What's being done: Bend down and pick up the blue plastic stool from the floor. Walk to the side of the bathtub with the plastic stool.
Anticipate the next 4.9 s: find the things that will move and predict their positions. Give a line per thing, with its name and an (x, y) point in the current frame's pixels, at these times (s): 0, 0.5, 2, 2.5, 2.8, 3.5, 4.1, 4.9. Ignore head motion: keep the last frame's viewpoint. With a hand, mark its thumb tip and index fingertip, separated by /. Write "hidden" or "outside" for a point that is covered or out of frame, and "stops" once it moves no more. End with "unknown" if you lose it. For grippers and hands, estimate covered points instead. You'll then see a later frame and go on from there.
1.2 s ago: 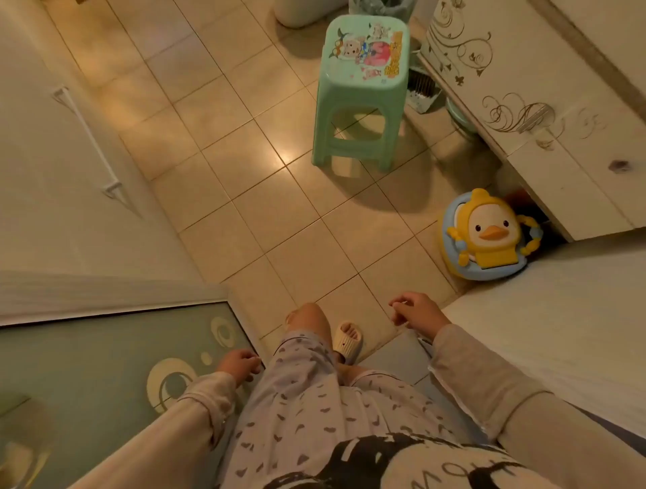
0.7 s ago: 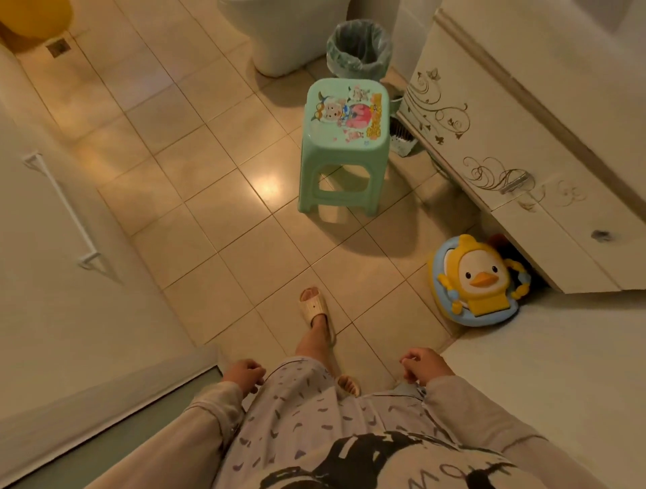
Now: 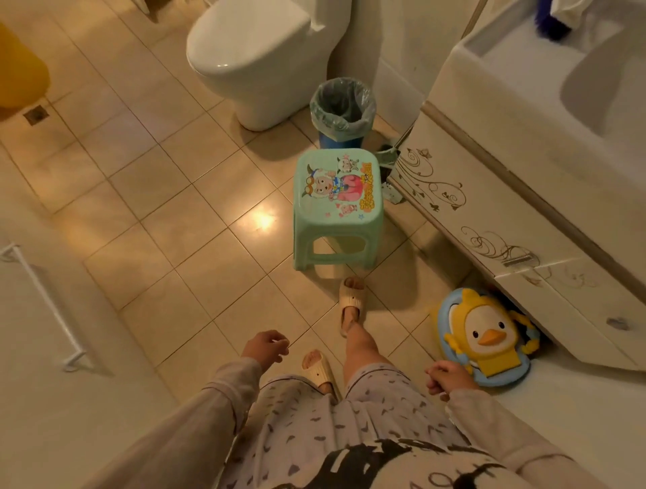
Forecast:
blue-green plastic stool with cartoon print: (337, 198) (337, 198) (338, 194) (330, 204) (301, 198) (193, 181) (120, 130) (42, 36)
left hand: (284, 341)/(288, 344) (278, 308)/(281, 312) (293, 176)/(304, 186) (292, 197)/(289, 207) (256, 202)/(254, 209) (143, 208)/(146, 220) (56, 146)/(62, 162) outside
right hand: (429, 371)/(427, 377) (404, 237)/(397, 239) (378, 173)/(371, 187) (363, 175)/(364, 184) (336, 163)/(336, 171) (218, 140)/(223, 143) (147, 93)/(154, 97) outside/(80, 8)

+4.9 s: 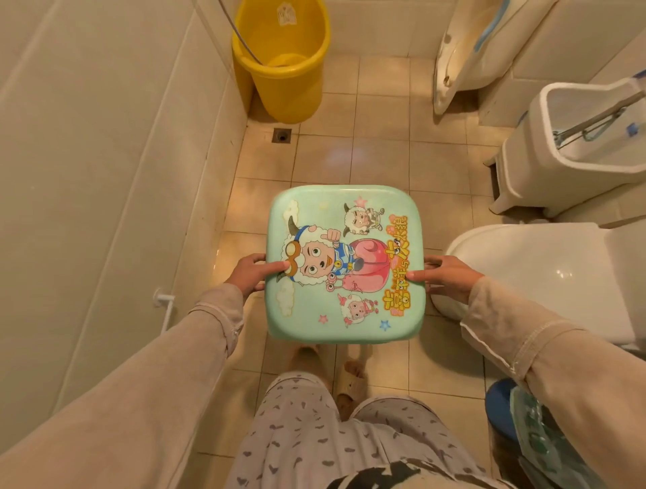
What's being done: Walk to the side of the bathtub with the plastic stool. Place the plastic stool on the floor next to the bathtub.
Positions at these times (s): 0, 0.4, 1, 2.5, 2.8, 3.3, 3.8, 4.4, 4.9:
blue-green plastic stool with cartoon print: (345, 262) (339, 179) (372, 82) outside outside outside outside outside (409, 4)
left hand: (288, 264)/(281, 259) (289, 163)/(281, 171) (333, 61)/(325, 73) outside outside outside outside outside outside/(381, 8)
right hand: (402, 274)/(405, 262) (392, 184)/(394, 188) (417, 99)/(416, 102) outside outside outside outside outside/(436, 7) (434, 2)/(435, 12)

